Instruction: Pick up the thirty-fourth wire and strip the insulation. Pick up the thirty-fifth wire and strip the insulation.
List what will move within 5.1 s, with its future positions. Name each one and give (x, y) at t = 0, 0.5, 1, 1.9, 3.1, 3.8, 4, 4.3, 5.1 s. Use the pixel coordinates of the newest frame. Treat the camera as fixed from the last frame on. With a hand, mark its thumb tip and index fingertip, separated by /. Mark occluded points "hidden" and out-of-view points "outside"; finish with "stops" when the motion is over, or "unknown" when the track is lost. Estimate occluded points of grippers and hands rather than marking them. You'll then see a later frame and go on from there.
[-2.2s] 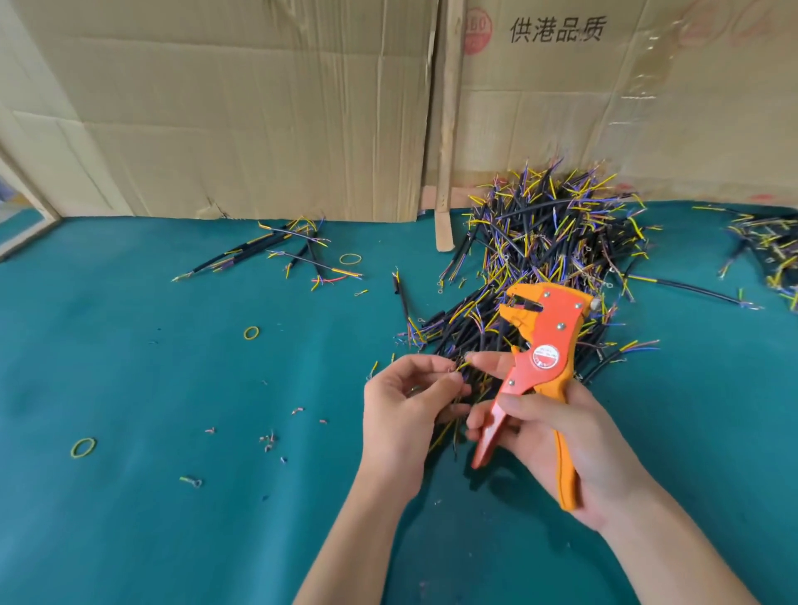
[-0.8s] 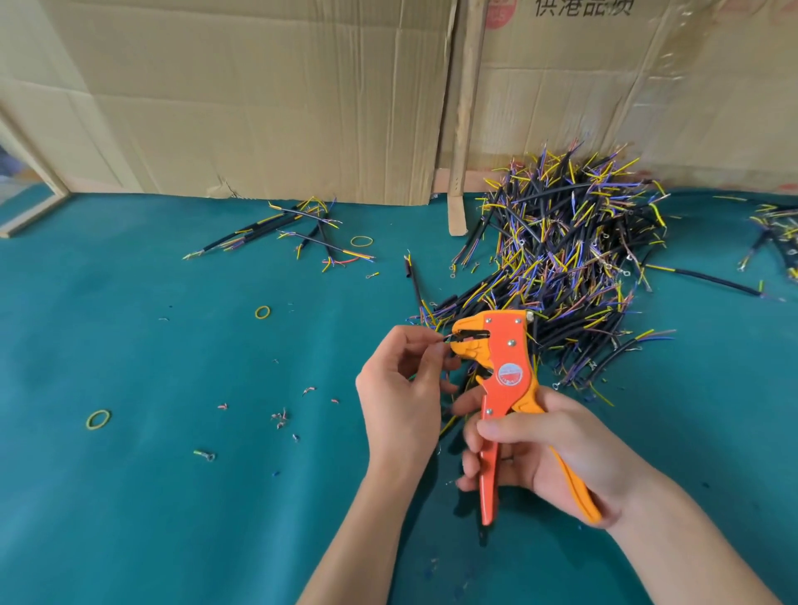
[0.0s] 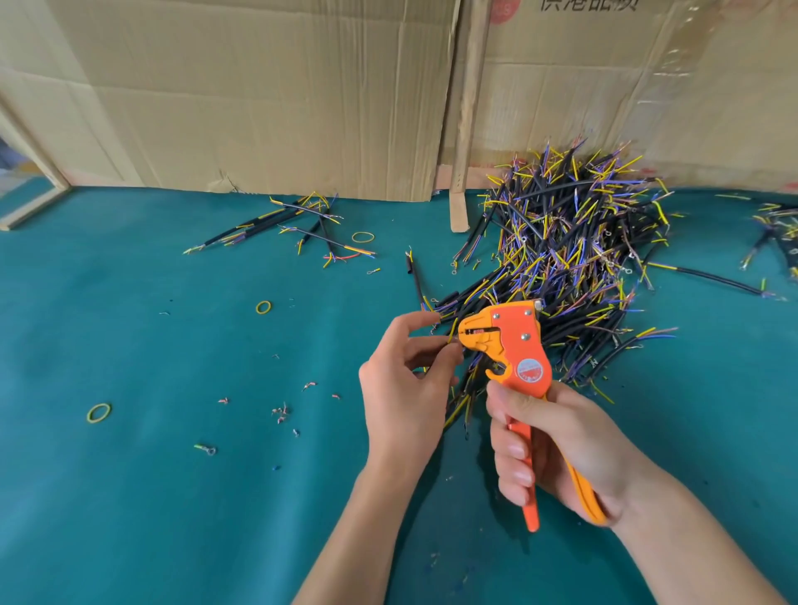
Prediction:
orange wire stripper: (529, 373) (551, 354) (533, 367) (528, 373) (585, 341) (537, 358) (508, 372) (504, 374) (396, 312)
short black cable with colored leads: (439, 352) (425, 351) (417, 356) (418, 357) (480, 347) hidden hidden hidden hidden
short black cable with colored leads: (327, 240) (327, 240) (327, 240) (327, 240) (327, 240) (349, 256) (349, 264) (318, 223) (324, 360)
left hand: (452, 349)/(445, 327) (434, 342)/(451, 327) (430, 342)/(454, 330) (429, 344)/(458, 333) (485, 300)/(490, 299) (338, 261)/(346, 253) (333, 255)/(340, 258) (327, 182)/(327, 186) (323, 315)/(328, 313)
right hand: (481, 392)/(505, 424) (506, 382)/(497, 375) (500, 419)/(481, 400) (491, 415)/(488, 413) (540, 379)/(525, 362) (490, 410)/(472, 385) (461, 427)/(447, 407) (456, 427)/(444, 409) (355, 336)/(346, 330)

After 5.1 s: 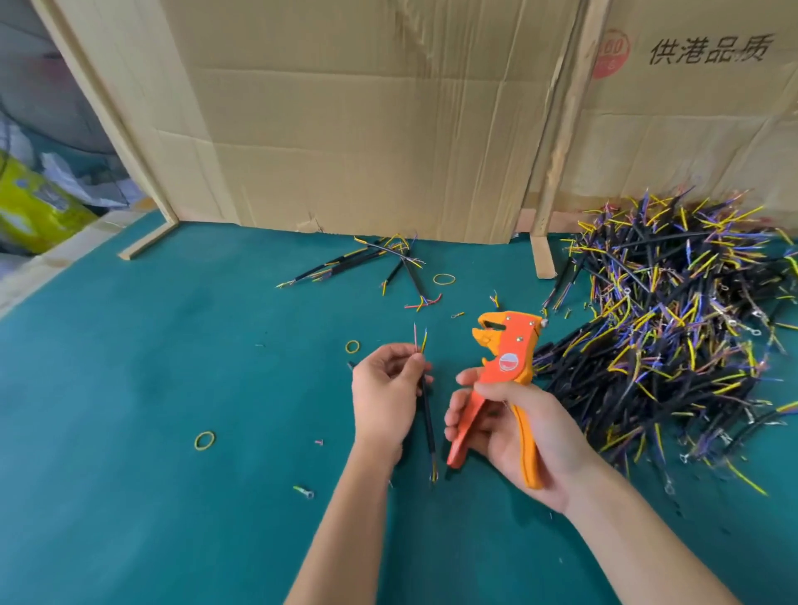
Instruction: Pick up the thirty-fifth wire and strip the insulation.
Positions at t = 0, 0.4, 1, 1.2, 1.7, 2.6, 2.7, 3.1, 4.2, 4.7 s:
orange wire stripper: (506, 368) (497, 366) (490, 369) (490, 370) (491, 368) (501, 364) (504, 364) (501, 368) (504, 366) (508, 369)
short black cable with colored leads: (426, 412) (428, 350) (432, 333) (429, 334) (426, 341) (440, 345) (438, 344) (436, 344) (431, 342) (433, 355)
left hand: (415, 360)/(419, 358) (410, 361)/(422, 354) (417, 352)/(432, 347) (413, 351)/(429, 346) (416, 349)/(421, 338) (429, 353)/(439, 351) (426, 353)/(438, 351) (421, 349)/(441, 349) (423, 345)/(440, 346) (418, 372)/(439, 349)
right hand: (465, 391)/(449, 382) (460, 395)/(442, 387) (447, 409)/(456, 410) (444, 398)/(463, 409) (447, 401)/(449, 401) (468, 390)/(450, 387) (470, 391)/(451, 389) (472, 396)/(449, 393) (464, 376)/(496, 409) (475, 400)/(465, 396)

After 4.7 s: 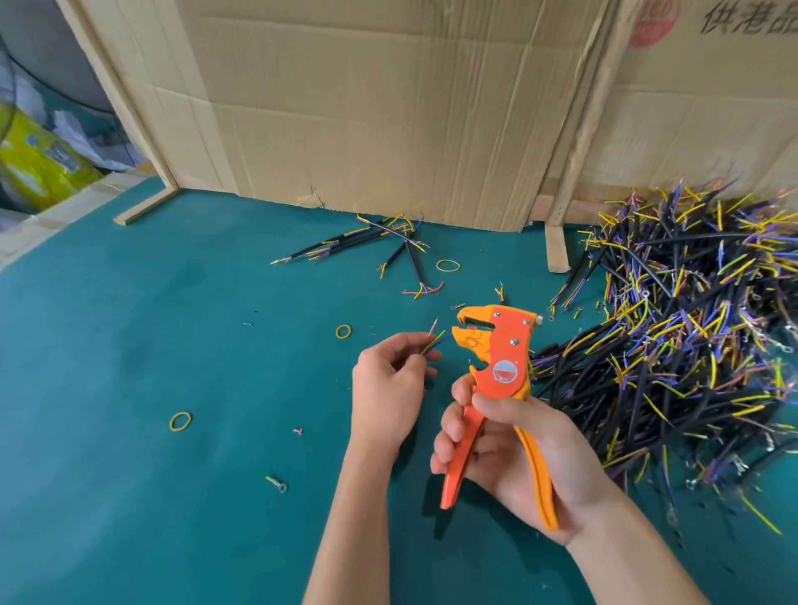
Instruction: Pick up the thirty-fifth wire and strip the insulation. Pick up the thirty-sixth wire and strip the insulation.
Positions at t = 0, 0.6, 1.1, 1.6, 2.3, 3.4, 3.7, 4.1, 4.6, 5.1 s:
orange wire stripper: (504, 375) (583, 372) (531, 374) (519, 376) (510, 370) stops
short black cable with colored leads: (416, 263) (415, 254) (379, 292) (377, 337) (401, 332) (442, 370) (436, 391) (439, 397) (441, 378) (443, 380)
thin red wire scrap: (425, 291) (402, 300) (384, 307) (399, 325) (392, 342) stops
left hand: (409, 366)/(434, 343) (448, 293)/(443, 277) (356, 320)/(355, 328) (383, 336)/(368, 334) (395, 318)/(406, 312) (432, 329)/(451, 336) (434, 333)/(447, 334) (426, 329)/(456, 345) (431, 340)/(446, 342) (433, 344)/(441, 340)
right hand: (463, 408)/(454, 401) (529, 416)/(484, 386) (488, 417)/(445, 391) (481, 418)/(439, 391) (472, 410)/(433, 387) (479, 401)/(448, 388) stops

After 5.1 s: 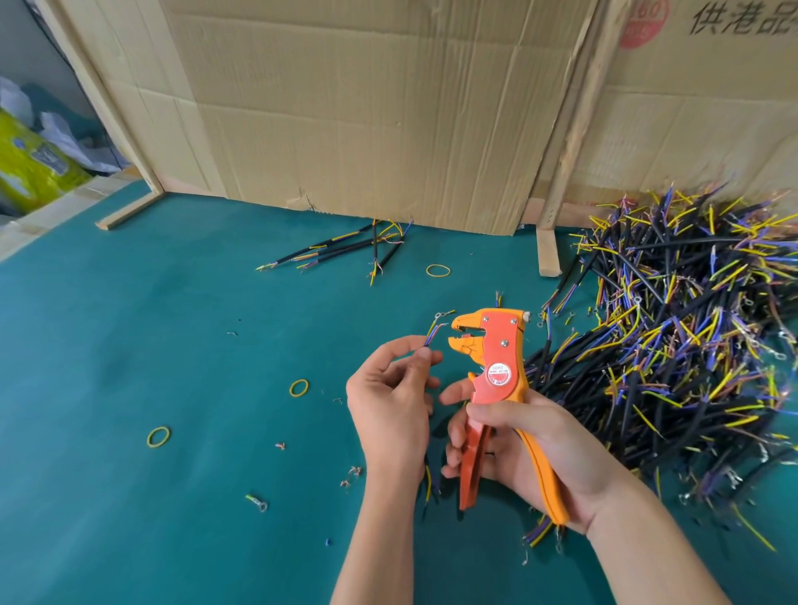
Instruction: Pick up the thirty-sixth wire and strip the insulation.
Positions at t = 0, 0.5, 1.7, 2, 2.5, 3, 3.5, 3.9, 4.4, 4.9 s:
orange wire stripper: (497, 379) (499, 383) (494, 389) (500, 386) (506, 385) (539, 362) (531, 358) (513, 366) (495, 386) (499, 388)
short black cable with colored leads: (428, 393) (417, 358) (411, 369) (412, 367) (420, 365) (436, 366) (448, 388) (429, 370) (401, 368) (409, 366)
left hand: (420, 353)/(427, 350) (413, 357)/(432, 353) (415, 361)/(433, 354) (418, 359)/(435, 354) (431, 357)/(438, 347) (434, 357)/(441, 356) (443, 355)/(460, 358) (414, 347)/(428, 354) (408, 344)/(426, 350) (419, 345)/(436, 357)
right hand: (459, 415)/(435, 402) (460, 433)/(439, 419) (456, 448)/(451, 429) (452, 413)/(475, 430) (453, 400)/(498, 429) (488, 394)/(479, 382) (492, 385)/(458, 351) (484, 394)/(437, 366) (464, 425)/(433, 417) (456, 439)/(456, 423)

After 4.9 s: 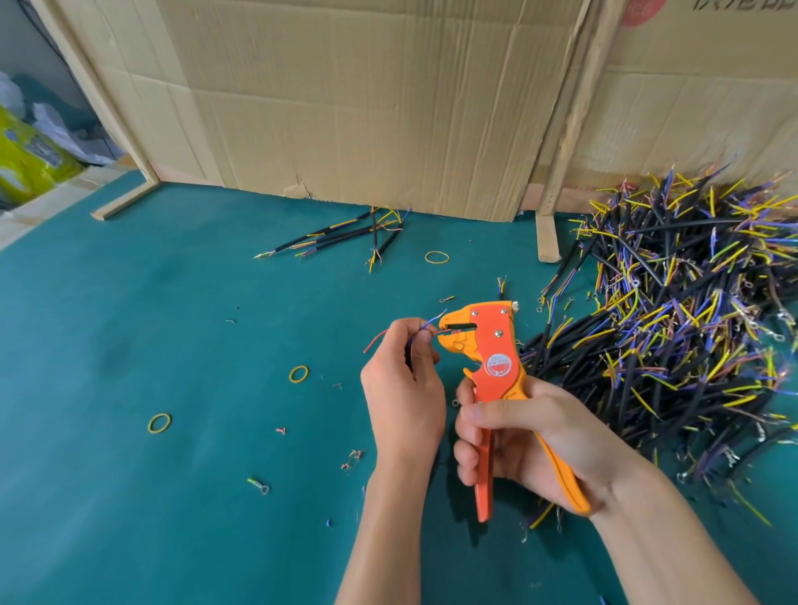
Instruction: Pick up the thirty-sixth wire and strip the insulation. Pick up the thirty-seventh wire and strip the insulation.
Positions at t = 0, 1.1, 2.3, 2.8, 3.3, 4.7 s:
orange wire stripper: (499, 369) (655, 334) (515, 369) (525, 363) (558, 349) (512, 362)
short black cable with colored leads: (374, 234) (374, 234) (374, 234) (410, 328) (433, 376) (451, 399)
left hand: (419, 329)/(435, 341) (448, 253)/(441, 246) (352, 397)/(359, 397) (388, 332)/(393, 339) (458, 327)/(465, 306) (448, 339)/(447, 346)
right hand: (456, 419)/(456, 404) (614, 346)/(587, 343) (472, 407)/(460, 393) (480, 396)/(467, 384) (521, 379)/(496, 366) (477, 394)/(459, 391)

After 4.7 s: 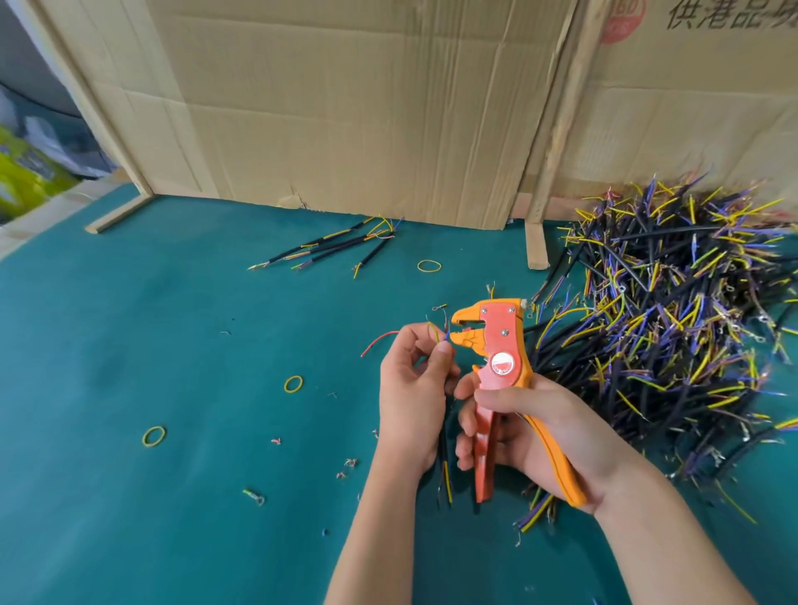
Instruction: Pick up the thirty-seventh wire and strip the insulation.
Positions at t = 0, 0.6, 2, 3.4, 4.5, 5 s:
orange wire stripper: (501, 368) (506, 370) (506, 370) (499, 371) (521, 356) (512, 361)
short black cable with colored leads: (444, 405) (443, 399) (439, 393) (434, 390) stops
right hand: (468, 400)/(451, 397) (459, 380)/(475, 409) (466, 376)/(474, 408) (451, 396)/(462, 399) (476, 381)/(463, 375) (493, 394)/(458, 356)

